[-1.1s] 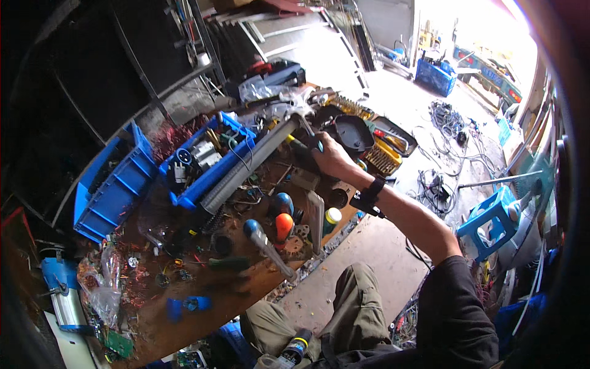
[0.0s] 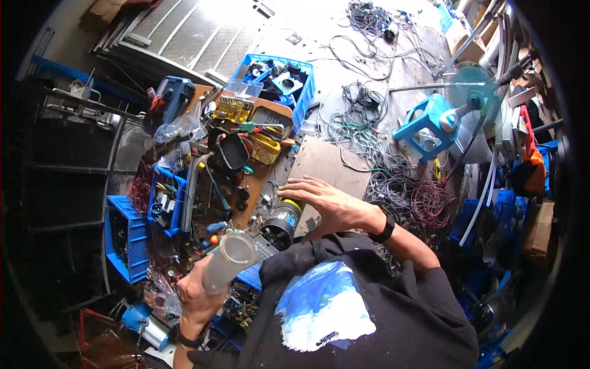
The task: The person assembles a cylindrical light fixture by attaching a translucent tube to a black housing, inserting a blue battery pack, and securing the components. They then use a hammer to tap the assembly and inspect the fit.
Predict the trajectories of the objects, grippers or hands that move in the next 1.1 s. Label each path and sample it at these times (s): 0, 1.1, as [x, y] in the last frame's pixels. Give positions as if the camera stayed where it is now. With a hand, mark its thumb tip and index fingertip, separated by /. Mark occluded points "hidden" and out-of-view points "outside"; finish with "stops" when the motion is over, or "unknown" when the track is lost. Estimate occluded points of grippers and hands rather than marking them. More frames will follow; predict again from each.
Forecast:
translucent plastic tube: [226, 263] [283, 90]
black cylindrical lamp housing with yellow band and LED panel: [283, 221] [342, 141]
left hand: [225, 277]/[212, 256] [270, 60]/[282, 51]
right hand: [310, 238]/[283, 193] [349, 89]/[352, 84]

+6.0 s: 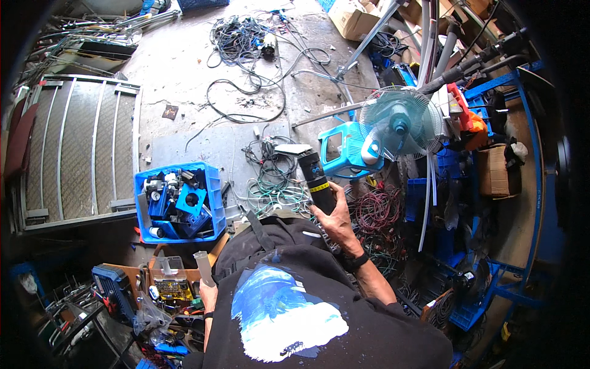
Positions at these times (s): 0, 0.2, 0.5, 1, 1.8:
translucent plastic tube: hidden [202, 271] [198, 264] [195, 235] [170, 145]
black cylindrical lamp housing with yellow band and LED panel: [316, 182] [327, 184] [331, 202] [339, 223] [319, 214]
right hand: [312, 207]/[328, 182] [323, 207]/[335, 185] [332, 221]/[341, 202] [337, 236]/[346, 225] [308, 218]/[329, 224]

